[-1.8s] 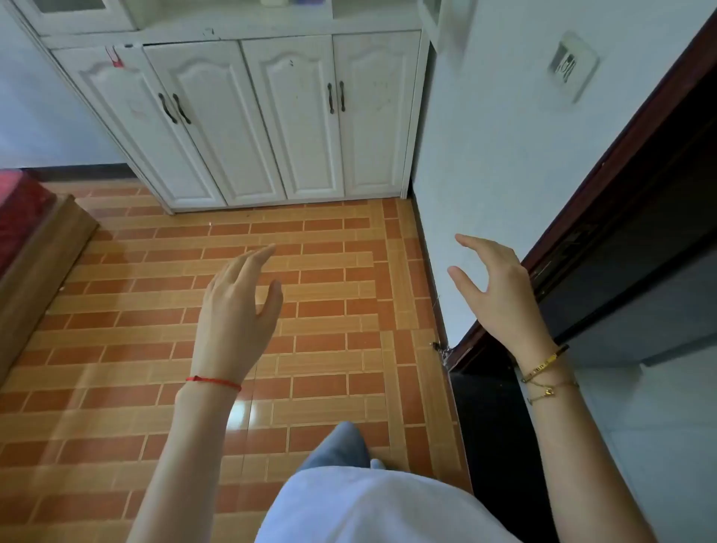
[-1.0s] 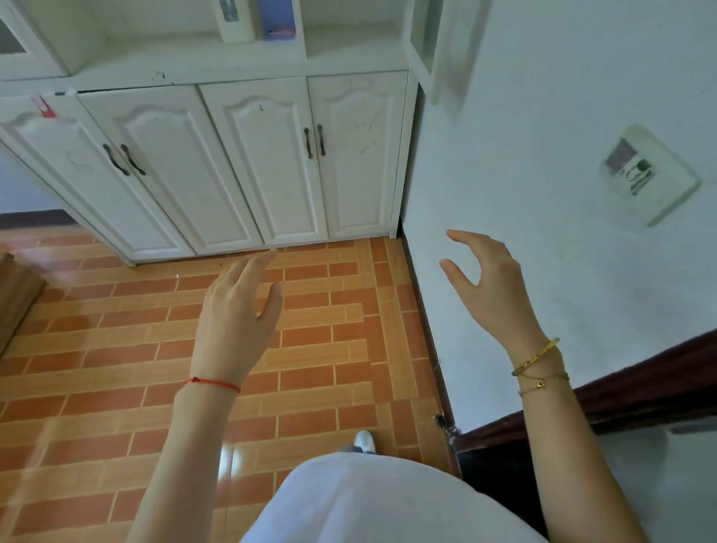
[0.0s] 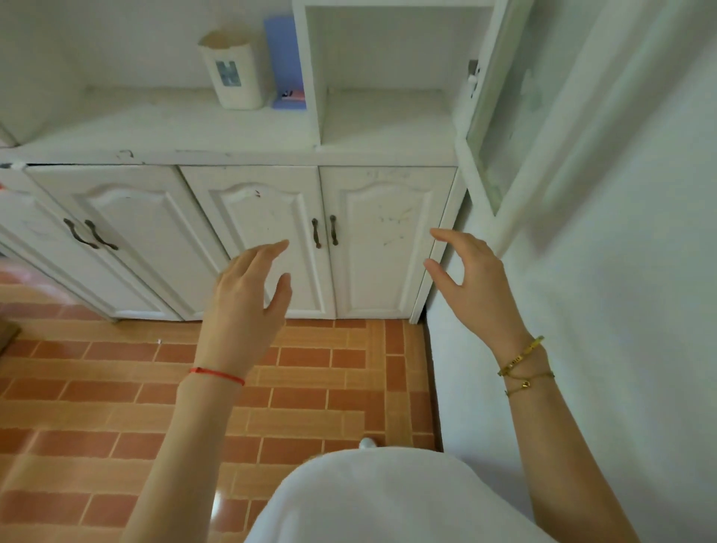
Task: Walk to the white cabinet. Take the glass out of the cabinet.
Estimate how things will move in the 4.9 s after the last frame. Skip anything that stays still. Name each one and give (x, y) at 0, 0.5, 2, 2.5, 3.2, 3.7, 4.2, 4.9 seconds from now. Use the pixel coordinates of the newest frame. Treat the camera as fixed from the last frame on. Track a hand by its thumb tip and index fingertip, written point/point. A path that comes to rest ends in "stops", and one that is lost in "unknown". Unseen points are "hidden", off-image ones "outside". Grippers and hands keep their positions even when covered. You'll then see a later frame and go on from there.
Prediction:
clear drinking glass: hidden hidden outside outside outside outside outside (310, 85)
left hand: (285, 277)/(284, 243) (311, 167)/(309, 143) outside outside outside outside outside (237, 126)/(233, 111)
right hand: (427, 260)/(432, 231) (411, 164)/(417, 143) outside outside outside outside outside (304, 100)/(312, 57)

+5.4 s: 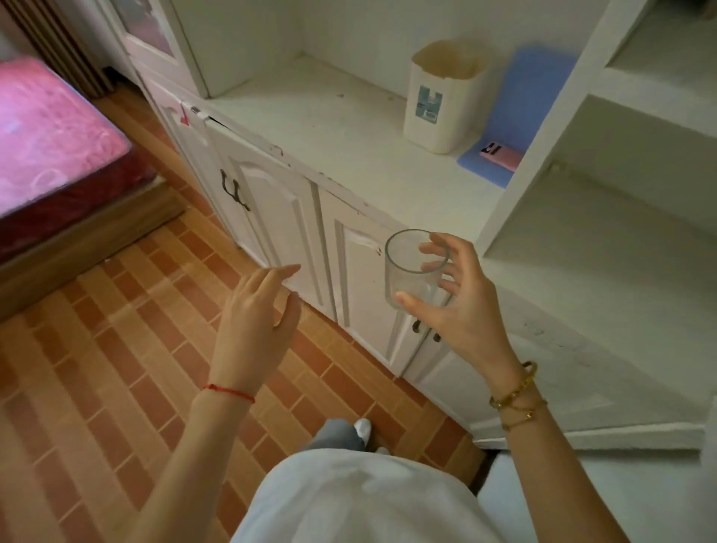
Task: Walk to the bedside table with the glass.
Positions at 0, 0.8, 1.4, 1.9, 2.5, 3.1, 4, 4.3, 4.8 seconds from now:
clear drinking glass: (414, 270) (219, 188) (119, 156) (21, 83) outside outside outside outside outside
left hand: (292, 297)/(296, 270) (136, 251)/(130, 229) (32, 210)/(25, 197) outside outside outside outside outside outside
right hand: (395, 297)/(428, 237) (206, 205)/(213, 154) (105, 166)/(101, 124) (8, 87)/outside outside outside outside outside outside

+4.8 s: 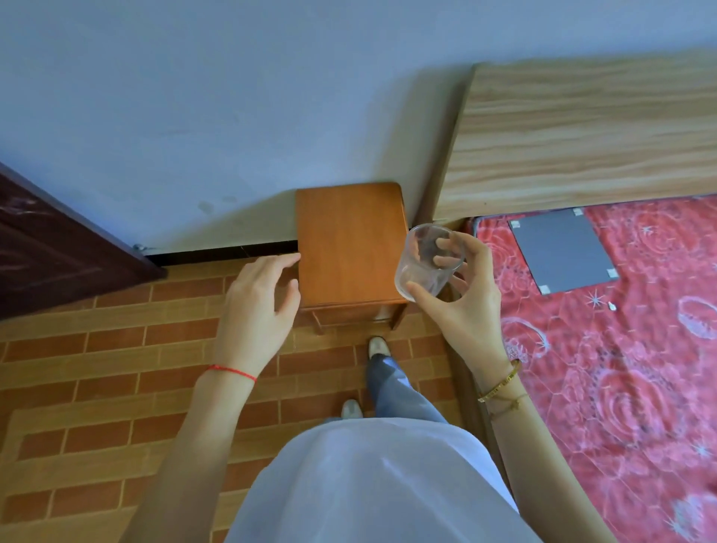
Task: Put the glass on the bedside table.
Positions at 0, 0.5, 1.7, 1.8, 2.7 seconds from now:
clear drinking glass: (428, 263) (424, 166) (364, 188) (362, 189) (355, 195)
left hand: (293, 281)/(297, 258) (313, 188)/(313, 170) (325, 230)/(319, 220) (326, 234)/(319, 224) (325, 238)/(317, 226)
right hand: (410, 286)/(452, 236) (410, 185)/(439, 145) (357, 197)/(370, 179) (355, 198)/(367, 180) (349, 206)/(362, 190)

